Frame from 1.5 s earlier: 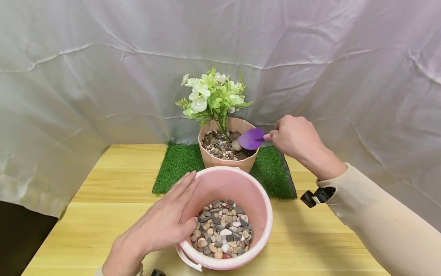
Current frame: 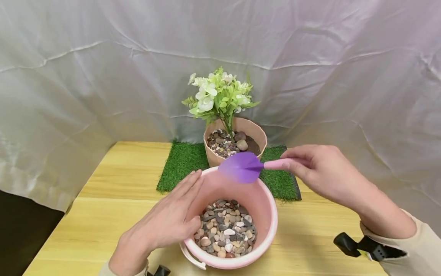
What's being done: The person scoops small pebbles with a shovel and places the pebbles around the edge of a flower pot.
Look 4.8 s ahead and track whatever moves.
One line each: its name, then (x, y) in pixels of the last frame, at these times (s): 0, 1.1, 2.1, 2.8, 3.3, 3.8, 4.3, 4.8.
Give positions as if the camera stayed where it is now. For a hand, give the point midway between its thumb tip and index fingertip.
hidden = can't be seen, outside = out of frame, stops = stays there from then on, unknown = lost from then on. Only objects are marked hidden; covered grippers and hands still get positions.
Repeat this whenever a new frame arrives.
purple shovel with pink handle: (251, 167) (238, 214) (225, 217) (223, 219) (223, 220) (222, 222) (227, 221) (240, 215)
right hand: (277, 164) (252, 204) (240, 210) (240, 214) (239, 211) (238, 214) (252, 207) (268, 201)

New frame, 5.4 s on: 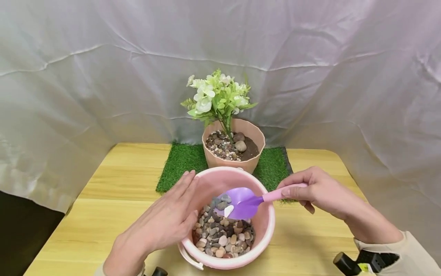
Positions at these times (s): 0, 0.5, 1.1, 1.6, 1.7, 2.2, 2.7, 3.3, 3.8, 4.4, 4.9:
purple shovel with pink handle: (249, 203) (260, 172) (269, 135) (259, 132) (257, 133) stops
right hand: (279, 193) (294, 169) (294, 137) (279, 135) (276, 134) (270, 132) (266, 129) (262, 127) (263, 128) stops

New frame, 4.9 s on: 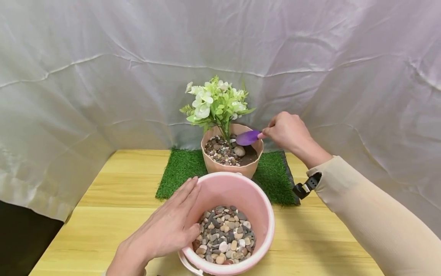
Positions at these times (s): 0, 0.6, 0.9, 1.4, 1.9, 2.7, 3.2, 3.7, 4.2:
purple shovel with pink handle: (252, 136) (259, 136) (262, 143) (251, 185) (242, 205) (236, 216) (231, 219) (236, 216) (233, 221)
right hand: (264, 133) (274, 135) (284, 141) (275, 181) (253, 199) (247, 207) (247, 208) (249, 207) (244, 213)

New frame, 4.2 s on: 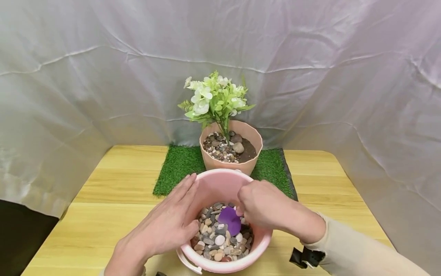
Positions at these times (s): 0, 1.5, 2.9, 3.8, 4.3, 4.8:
purple shovel with pink handle: (232, 219) (226, 224) (227, 205) (245, 195) (255, 180) (269, 148)
right hand: (243, 210) (242, 214) (252, 196) (270, 192) (287, 177) (298, 149)

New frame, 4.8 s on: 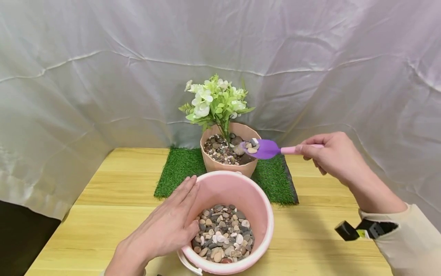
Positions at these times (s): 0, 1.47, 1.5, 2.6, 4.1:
purple shovel with pink handle: (269, 150) (271, 135) (271, 135) (268, 132) (240, 194)
right hand: (298, 151) (286, 132) (286, 132) (286, 135) (260, 189)

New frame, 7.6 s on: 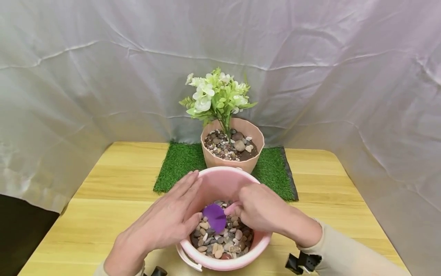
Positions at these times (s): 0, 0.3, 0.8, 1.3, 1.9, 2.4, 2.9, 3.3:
purple shovel with pink handle: (218, 215) (216, 217) (217, 221) (220, 228) (228, 227) (242, 213) (265, 156) (276, 140)
right hand: (235, 212) (230, 211) (235, 212) (240, 215) (256, 208) (274, 195) (300, 153) (303, 138)

